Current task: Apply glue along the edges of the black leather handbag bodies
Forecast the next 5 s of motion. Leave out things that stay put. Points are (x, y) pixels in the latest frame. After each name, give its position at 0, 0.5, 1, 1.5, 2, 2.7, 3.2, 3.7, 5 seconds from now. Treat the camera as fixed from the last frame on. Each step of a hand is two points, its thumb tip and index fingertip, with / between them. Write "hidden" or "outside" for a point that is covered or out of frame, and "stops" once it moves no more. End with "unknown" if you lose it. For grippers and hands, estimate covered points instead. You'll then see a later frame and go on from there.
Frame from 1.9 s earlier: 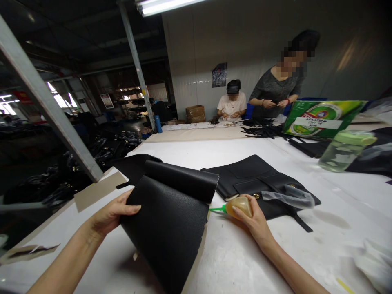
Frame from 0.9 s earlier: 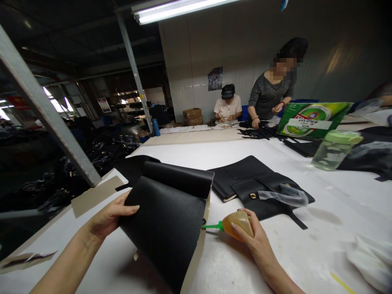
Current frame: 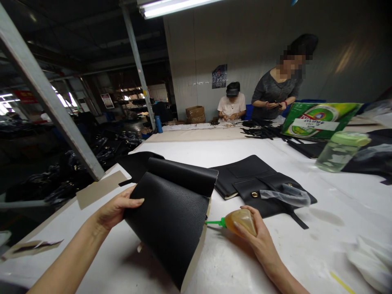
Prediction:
glue squeeze bottle with green nozzle: (239, 222) (236, 228) (235, 238) (239, 230) (242, 241) (257, 240) (255, 238) (254, 229) (232, 199)
black leather handbag body: (170, 211) (170, 212) (170, 212) (169, 213) (173, 212) (188, 218) (178, 221) (172, 203) (163, 216)
left hand: (143, 201)/(153, 186) (143, 201)/(151, 186) (142, 203)/(152, 187) (142, 203)/(151, 187) (147, 200)/(156, 188) (178, 166)/(177, 169) (163, 173)/(165, 176) (149, 188)/(153, 183) (137, 213)/(142, 209)
right hand: (237, 222)/(242, 210) (234, 228)/(238, 214) (234, 237)/(237, 220) (236, 228)/(240, 214) (241, 234)/(241, 226) (259, 232)/(256, 224) (257, 231)/(255, 224) (254, 222)/(255, 215) (229, 200)/(235, 191)

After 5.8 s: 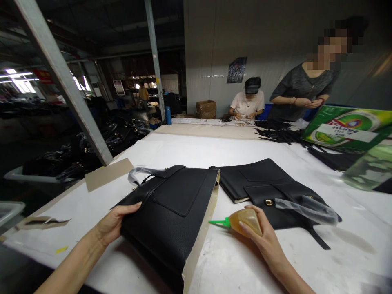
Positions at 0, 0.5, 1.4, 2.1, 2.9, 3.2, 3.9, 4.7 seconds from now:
glue squeeze bottle with green nozzle: (244, 222) (239, 240) (234, 259) (235, 264) (235, 267) (235, 269) (239, 257) (244, 219)
right hand: (242, 221)/(247, 208) (238, 238)/(242, 221) (235, 250)/(238, 230) (230, 274)/(234, 247) (235, 265)/(239, 240) (235, 267)/(238, 241) (236, 262)/(239, 237) (242, 219)/(247, 206)

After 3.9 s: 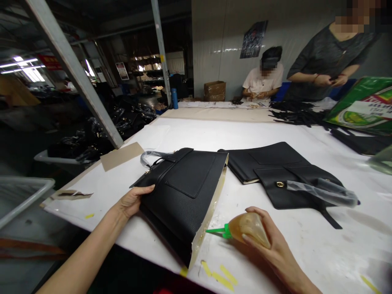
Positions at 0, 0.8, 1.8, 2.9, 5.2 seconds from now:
glue squeeze bottle with green nozzle: (247, 229) (253, 198) (251, 190) (271, 193) (335, 218)
black leather handbag body: (182, 194) (179, 192) (179, 190) (178, 187) (177, 185)
left hand: (154, 189)/(157, 185) (153, 189)/(157, 185) (153, 186)/(157, 183) (151, 176)/(155, 173) (144, 165)/(149, 161)
right hand: (243, 233)/(247, 213) (251, 197)/(256, 186) (249, 187)/(254, 177) (272, 183)/(263, 182) (338, 212)/(323, 200)

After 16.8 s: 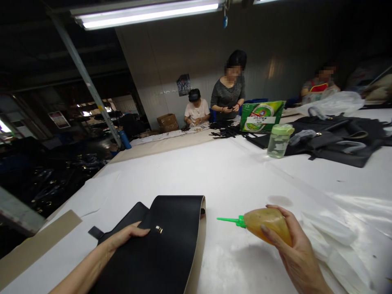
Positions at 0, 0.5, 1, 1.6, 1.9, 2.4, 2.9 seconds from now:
glue squeeze bottle with green nozzle: (266, 225) (234, 200) (232, 199) (232, 197) (231, 201) (231, 199) (232, 203)
left hand: (149, 232)/(157, 226) (148, 226)/(155, 220) (147, 225)/(154, 217) (146, 225)/(154, 217) (146, 225)/(154, 217) (146, 225)/(152, 217) (145, 225)/(150, 216)
right hand: (260, 220)/(264, 205) (230, 201)/(236, 188) (229, 200)/(235, 188) (228, 200)/(234, 186) (226, 205)/(232, 189) (227, 203)/(232, 187) (229, 205)/(234, 191)

